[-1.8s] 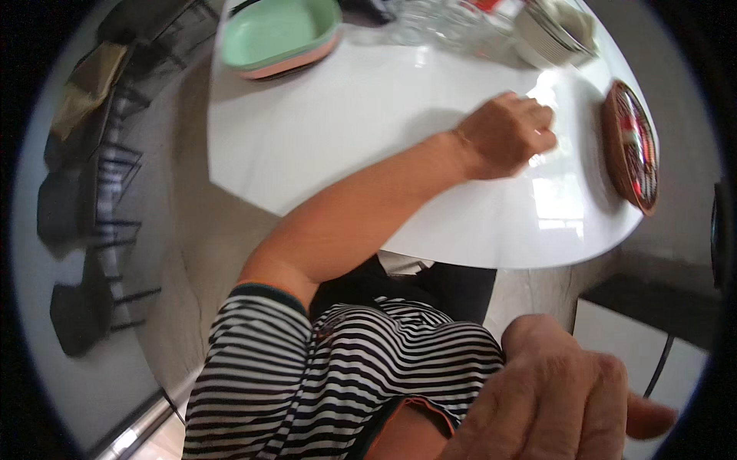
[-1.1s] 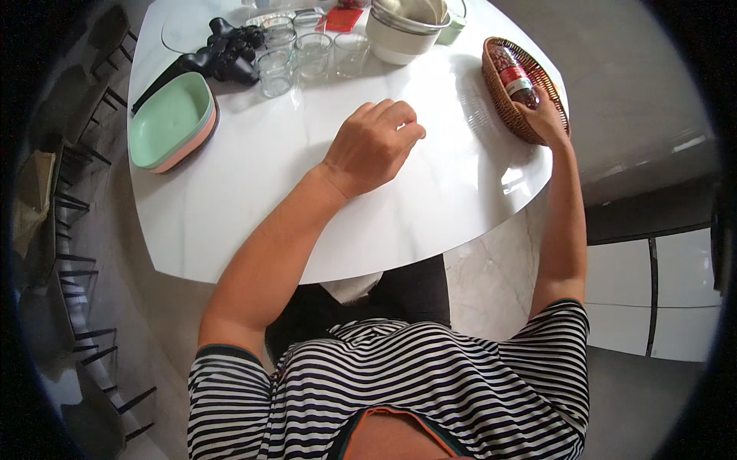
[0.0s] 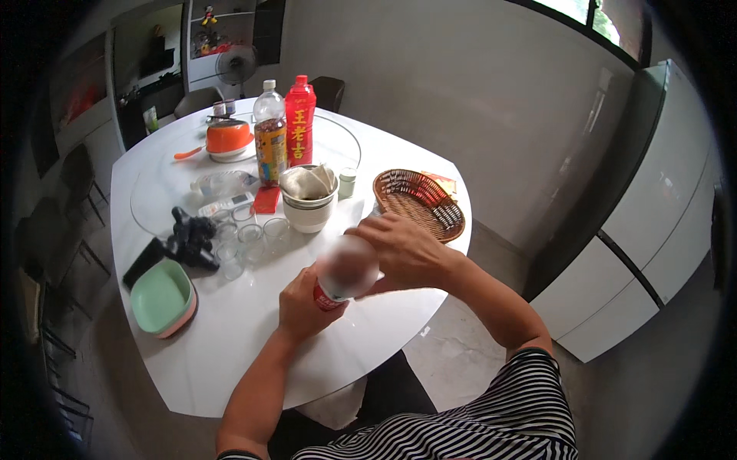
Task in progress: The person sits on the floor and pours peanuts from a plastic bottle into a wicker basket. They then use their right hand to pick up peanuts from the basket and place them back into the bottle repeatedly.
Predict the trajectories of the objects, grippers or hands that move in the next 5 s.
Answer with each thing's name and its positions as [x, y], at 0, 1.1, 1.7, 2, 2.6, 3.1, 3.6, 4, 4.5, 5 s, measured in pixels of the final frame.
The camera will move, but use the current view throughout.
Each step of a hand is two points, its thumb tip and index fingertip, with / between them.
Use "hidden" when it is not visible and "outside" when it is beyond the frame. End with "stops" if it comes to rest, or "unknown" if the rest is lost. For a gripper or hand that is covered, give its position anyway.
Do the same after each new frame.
clear plastic bottle with red and white label: [334, 287] [330, 308] [320, 297] [306, 277] [308, 270] [315, 287] [320, 312] [323, 330] [398, 426] [292, 414]
red bottle cap: hidden hidden [386, 223] [355, 291] [354, 303] stops
brown wicker basket: [419, 206] [419, 206] [419, 206] [419, 206] [410, 211] [508, 286] [374, 396] [373, 396] [366, 389] [335, 407]
pile of red peanuts: [343, 279] [329, 313] [321, 303] [306, 285] [305, 287] [303, 324] [323, 330] [336, 372] [414, 418] hidden
left hand: [344, 302]/[327, 260] [323, 332]/[347, 314] [313, 324]/[338, 300] [305, 295]/[323, 279] [309, 292]/[325, 275] [302, 302]/[319, 291] [334, 305]/[344, 283] [353, 362]/[350, 305] [396, 452]/[401, 409] [295, 421]/[283, 397]
right hand: [358, 277]/[346, 250] [357, 240]/[358, 232] [383, 233]/[388, 210] [355, 302]/[354, 286] [417, 242]/[421, 234] [498, 299]/[503, 289] [418, 404]/[415, 400] [402, 403]/[401, 388] [403, 390]/[400, 377] [353, 388]/[347, 371]

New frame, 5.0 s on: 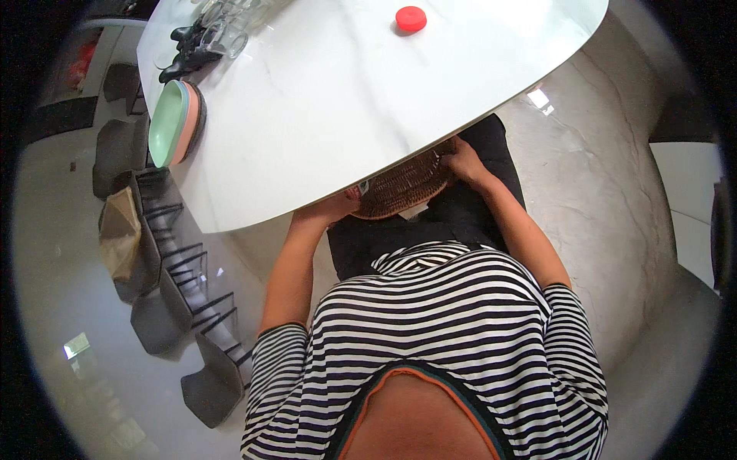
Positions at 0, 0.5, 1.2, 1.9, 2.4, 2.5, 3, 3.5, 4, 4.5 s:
clear plastic bottle with red and white label: [359, 190] [364, 195] [372, 203] [372, 200] [367, 206] [368, 205] [369, 195] [359, 199] [349, 203] [338, 207]
brown wicker basket: [403, 184] [400, 185] [404, 195] [387, 202] stops
left hand: [357, 200]/[348, 168] [355, 174]/[351, 157] [376, 224]/[358, 189] [375, 213]/[360, 191] [366, 211]/[360, 193] [356, 213]/[355, 191] [348, 206]/[320, 182] [331, 198]/[307, 186] stops
right hand: [443, 159]/[440, 134] [440, 158]/[439, 133] [437, 156]/[432, 135] [408, 174]/[399, 168] [403, 172]/[395, 173] [403, 168]/[394, 173] [406, 161]/[395, 172] [409, 158]/[404, 160] [409, 162]/[402, 166] [406, 165]/[400, 168]

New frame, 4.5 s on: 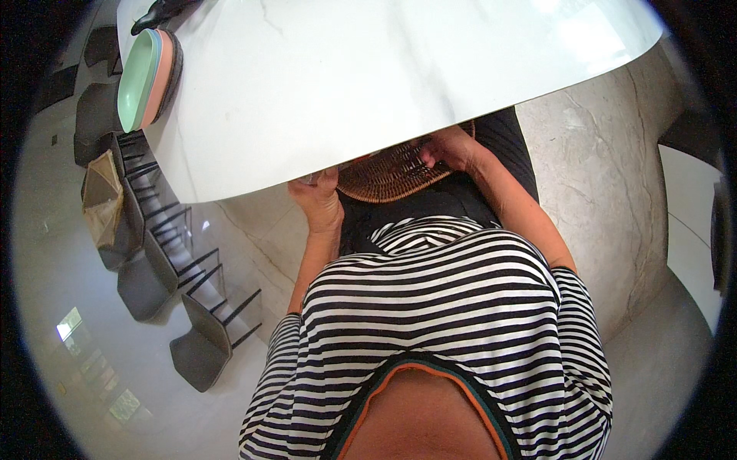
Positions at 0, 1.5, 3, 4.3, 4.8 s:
clear plastic bottle with red and white label: [340, 168] [342, 177] [337, 190] [217, 209] [192, 94]
left hand: [334, 163]/[300, 145] [339, 193]/[290, 171] [344, 229]/[286, 196] [178, 289]/[178, 229] [190, 154]/[150, 152]
right hand: [417, 124]/[408, 126] [409, 141]/[403, 131] [409, 151]/[400, 148] [399, 177]/[397, 177] [402, 173]/[399, 174]

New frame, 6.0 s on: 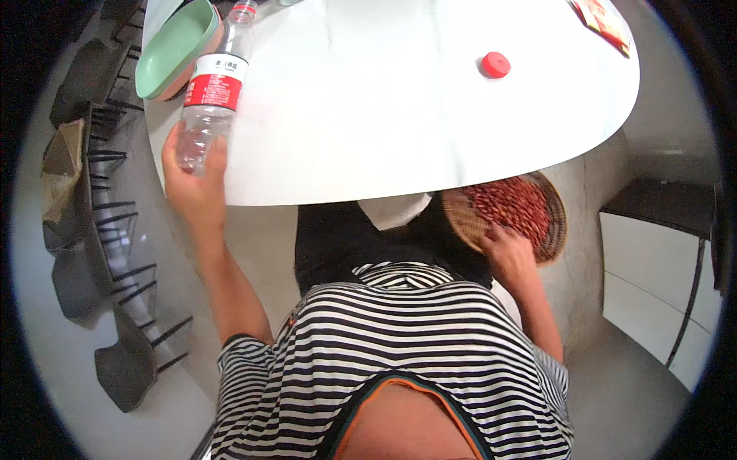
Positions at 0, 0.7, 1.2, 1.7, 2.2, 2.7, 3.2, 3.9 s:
clear plastic bottle with red and white label: [217, 85] [219, 82] [216, 45] [180, 115] [181, 118] [173, 114] [115, 102] [210, 44]
brown wicker basket: [504, 216] [630, 131] [331, 104] [321, 68] [342, 64] [345, 59] [325, 79] [325, 79]
pile of red peanuts: [510, 207] [634, 121] [331, 86] [324, 56] [341, 58] [345, 57] [305, 94] [352, 86]
left hand: [220, 137]/[182, 123] [223, 134]/[183, 122] [217, 129]/[173, 120] [195, 170]/[152, 159] [197, 171]/[153, 158] [182, 174]/[145, 164] [129, 202]/[118, 153] [160, 167]/[147, 97]
right hand: [488, 247]/[481, 238] [614, 225]/[615, 215] [358, 210]/[355, 201] [373, 163]/[337, 132] [486, 73]/[484, 51] outside [312, 44]/[302, 19] [399, 105]/[381, 91]

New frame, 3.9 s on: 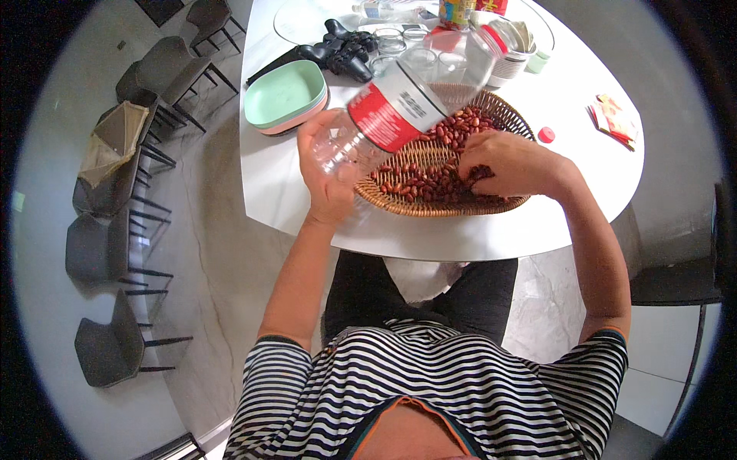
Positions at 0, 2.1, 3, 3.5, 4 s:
clear plastic bottle with red and white label: [400, 106] [382, 100] [414, 87] [415, 147] [426, 116]
left hand: [349, 159]/[326, 112] [330, 157]/[315, 102] [428, 145]/[387, 62] [384, 193]/[444, 133] [415, 168]/[437, 94]
right hand: [475, 178]/[464, 168] [500, 106]/[493, 85] [428, 87]/[426, 30] [457, 162]/[465, 154] [494, 75]/[509, 63]

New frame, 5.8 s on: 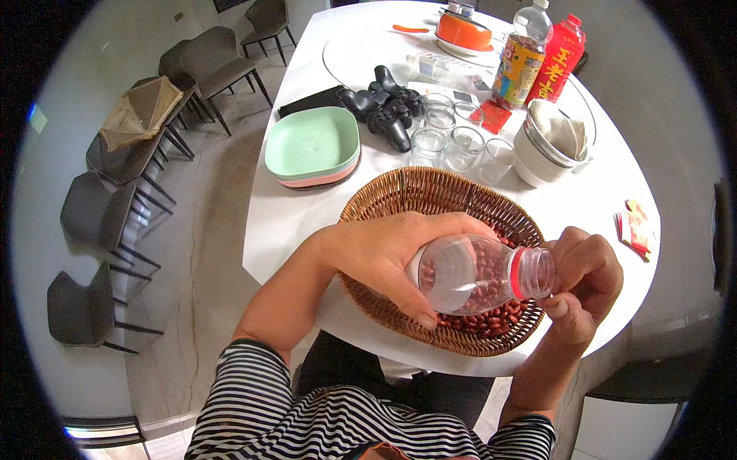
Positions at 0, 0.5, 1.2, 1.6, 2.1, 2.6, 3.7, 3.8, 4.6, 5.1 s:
clear plastic bottle with red and white label: [466, 275] [446, 284] [450, 269] [454, 269] [456, 274] [456, 272] [456, 270] [456, 270] [458, 274] [464, 274]
left hand: [426, 335]/[491, 242] [401, 338]/[482, 253] [410, 332]/[479, 234] [412, 333]/[478, 235] [414, 339]/[485, 241] [411, 338]/[481, 238] [410, 333]/[481, 235] [411, 333]/[481, 234] [414, 335]/[483, 242] [420, 331]/[484, 239]
right hand: [532, 313]/[559, 283] [468, 285]/[476, 286] [477, 279]/[478, 277] [508, 243]/[514, 227] [529, 270]/[553, 256] [502, 240]/[509, 228] [492, 271]/[493, 269] [497, 267]/[496, 261] [523, 222]/[528, 208] [492, 257]/[502, 238]

